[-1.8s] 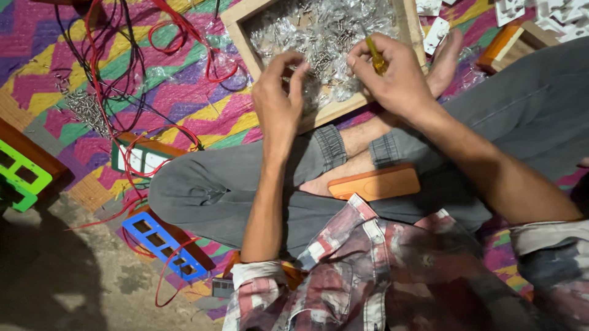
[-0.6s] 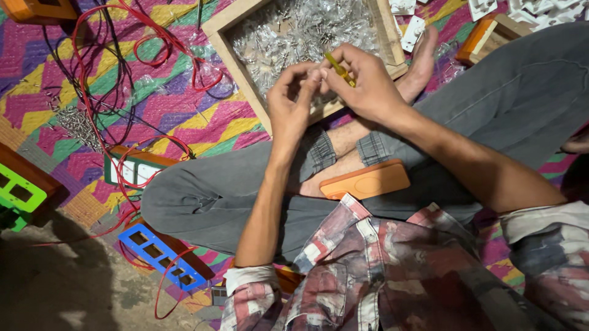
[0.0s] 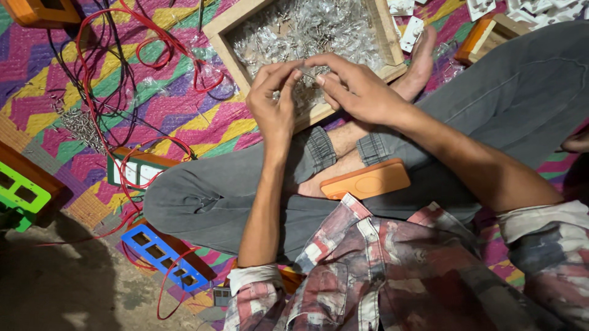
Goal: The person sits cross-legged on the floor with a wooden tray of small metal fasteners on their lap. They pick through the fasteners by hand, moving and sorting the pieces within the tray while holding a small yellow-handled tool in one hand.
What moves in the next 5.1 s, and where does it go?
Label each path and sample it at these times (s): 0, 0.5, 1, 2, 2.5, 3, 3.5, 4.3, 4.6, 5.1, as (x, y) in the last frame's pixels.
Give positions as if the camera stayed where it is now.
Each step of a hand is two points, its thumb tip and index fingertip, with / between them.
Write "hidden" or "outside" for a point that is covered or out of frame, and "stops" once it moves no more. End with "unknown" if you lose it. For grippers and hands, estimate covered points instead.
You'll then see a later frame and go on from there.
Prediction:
yellow-handled screwdriver: hidden hidden (367, 27) (322, 90) (313, 116) (332, 71) (327, 72) (340, 63) (344, 50) (344, 50)
small clear plastic screw packet: (306, 74) (308, 80) (296, 77) (301, 86) (298, 95) (304, 83) (303, 79) (308, 79) (260, 70) (160, 31)
left hand: (296, 72)/(296, 62) (305, 91)/(307, 73) (292, 67)/(290, 60) (295, 76)/(297, 72) (291, 80)/(292, 74) (298, 76)/(294, 74) (295, 75)/(297, 75) (301, 73)/(301, 75) (249, 63)/(250, 65) (196, 68)/(171, 59)
right hand: (318, 81)/(307, 66) (324, 68)/(317, 62) (354, 36)/(349, 34) (317, 94)/(315, 80) (314, 107)/(304, 95) (307, 84)/(316, 69) (310, 79)/(311, 65) (318, 69)/(320, 70) (323, 55)/(317, 43) (324, 52)/(318, 46)

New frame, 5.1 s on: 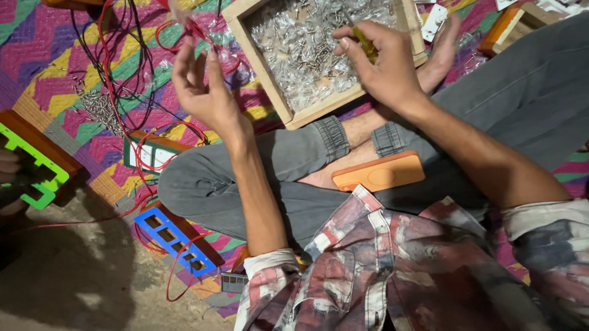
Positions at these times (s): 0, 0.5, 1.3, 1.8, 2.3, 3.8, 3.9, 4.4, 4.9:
yellow-handled screwdriver: (362, 40) (317, 80) (338, 49) (341, 50) (346, 42) (338, 48) (339, 48) (334, 55) (317, 67)
small clear plastic screw packet: hidden hidden (317, 65) (312, 69) (318, 61) (312, 63) (312, 63) (319, 60) (303, 57)
left hand: (213, 55)/(189, 44) (268, 47)/(257, 40) (310, 59)/(307, 53) (306, 63)/(303, 54) (311, 59)/(309, 49) (303, 56)/(304, 57) (304, 56)/(306, 56) (317, 61)/(317, 56) (290, 52)/(288, 54)
right hand: (341, 41)/(336, 34) (316, 100)/(314, 78) (322, 62)/(326, 63) (319, 66)/(321, 56) (325, 54)/(319, 50) (319, 61)/(319, 57) (319, 60)/(319, 58) (323, 62)/(332, 53) (320, 70)/(312, 50)

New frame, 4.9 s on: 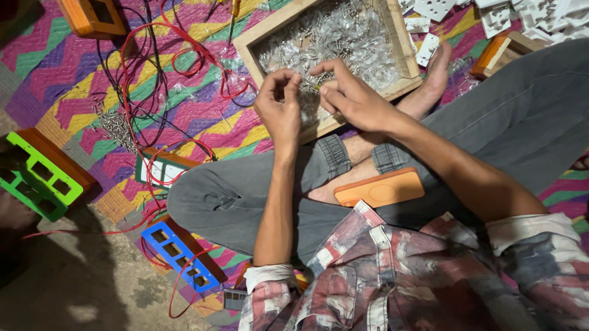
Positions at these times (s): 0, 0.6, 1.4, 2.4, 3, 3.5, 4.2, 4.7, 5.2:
yellow-handled screwdriver: (319, 89) (322, 89) (325, 88) (336, 74) (339, 67) (344, 70) (350, 74) (343, 74) (344, 83)
small clear plastic screw packet: (306, 80) (308, 80) (312, 83) (315, 87) (327, 86) (325, 85) (323, 88) (179, 89) hidden
left hand: (295, 75)/(293, 77) (296, 75)/(294, 76) (299, 81)/(296, 68) (309, 78)/(309, 78) (319, 82)/(324, 83) (319, 80)/(323, 71) (319, 89)/(309, 83) (213, 90)/(205, 87) (271, 76)/(265, 77)
right hand: (323, 92)/(315, 73) (322, 91)/(308, 71) (323, 90)/(312, 75) (321, 82)/(326, 75) (336, 75)/(341, 65) (439, 16)/outside (331, 86)/(331, 79) (338, 85)/(343, 75) (347, 96)/(355, 88)

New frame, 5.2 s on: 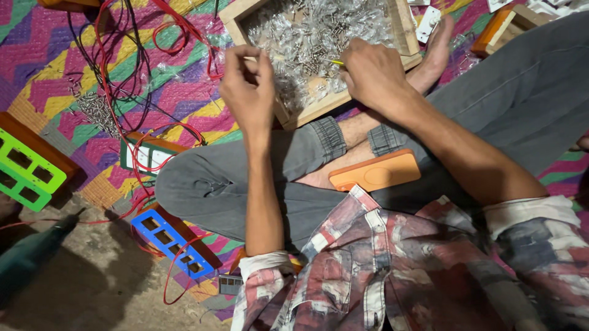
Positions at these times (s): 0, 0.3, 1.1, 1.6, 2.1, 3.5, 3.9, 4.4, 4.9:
yellow-handled screwdriver: (339, 63) (343, 52) (351, 37) (349, 39) (344, 44) (341, 71) (342, 61) (343, 47) (326, 75)
small clear plastic screw packet: hidden hidden (334, 55) (322, 63) (323, 62) (308, 64) (315, 78) (315, 61) (301, 71)
left hand: (262, 54)/(255, 56) (278, 53)/(272, 56) (308, 60)/(304, 55) (314, 62)/(314, 60) (318, 63)/(319, 58) (298, 63)/(297, 55) (307, 68)/(308, 63) (308, 61)/(307, 55) (293, 56)/(293, 52)
right hand: (342, 76)/(351, 68) (343, 67)/(349, 54) (336, 51)/(340, 52) (329, 50)/(326, 54) (328, 59)/(331, 59) (322, 68)/(312, 61) (361, 9)/outside (320, 59)/(324, 53) (315, 78)/(316, 66)

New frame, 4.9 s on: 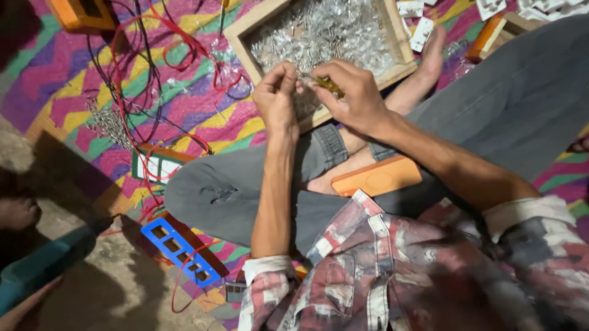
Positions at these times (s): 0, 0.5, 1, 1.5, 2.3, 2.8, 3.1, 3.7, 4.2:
yellow-handled screwdriver: (327, 85) (337, 65) (345, 53) (338, 65) (349, 51) (337, 58) (328, 55) (324, 74) (326, 77)
small clear plastic screw packet: hidden hidden hidden hidden (325, 69) (318, 68) (309, 65) (311, 69) (312, 73)
left hand: (295, 69)/(295, 64) (306, 73)/(302, 69) (292, 71)/(292, 73) (205, 78)/(182, 70) (319, 74)/(317, 69) (314, 70)/(313, 69) (300, 66)/(301, 64) (299, 69)/(299, 68) (304, 72)/(300, 67)
right hand: (316, 88)/(317, 77) (312, 79)/(320, 69) (322, 62)/(323, 56) (334, 77)/(337, 68) (328, 63)/(332, 64) (325, 72)/(327, 64) (325, 61)/(315, 58) (329, 72)/(313, 58) (324, 76)/(313, 66)

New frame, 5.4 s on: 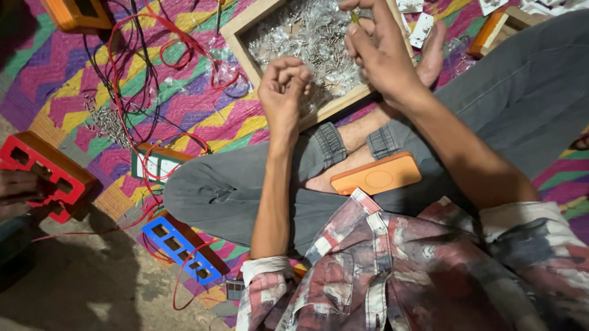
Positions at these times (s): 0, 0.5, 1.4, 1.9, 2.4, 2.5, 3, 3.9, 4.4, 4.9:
yellow-handled screwdriver: (355, 18) (340, 62) (333, 60) (365, 43) (366, 40) (360, 36) (346, 50) (320, 69) (323, 69) (336, 80)
small clear plastic screw packet: hidden hidden hidden hidden (348, 57) (339, 56) (322, 64) (308, 60) (309, 63) (308, 70)
left hand: (307, 70)/(302, 65) (313, 75)/(311, 73) (306, 71)/(293, 64) (204, 85)/(180, 74) (286, 59)/(281, 51) (310, 65)/(307, 52) (316, 65)/(316, 63) (293, 60)/(294, 60) (298, 62)/(298, 58) (300, 76)/(300, 59)
right hand: (343, 33)/(340, 14) (325, 67)/(328, 62) (320, 61)/(321, 54) (355, 70)/(368, 51) (353, 53)/(357, 48) (345, 51)/(346, 50) (326, 65)/(328, 57) (325, 72)/(312, 49) (324, 69)/(313, 59) (325, 63)/(323, 59)

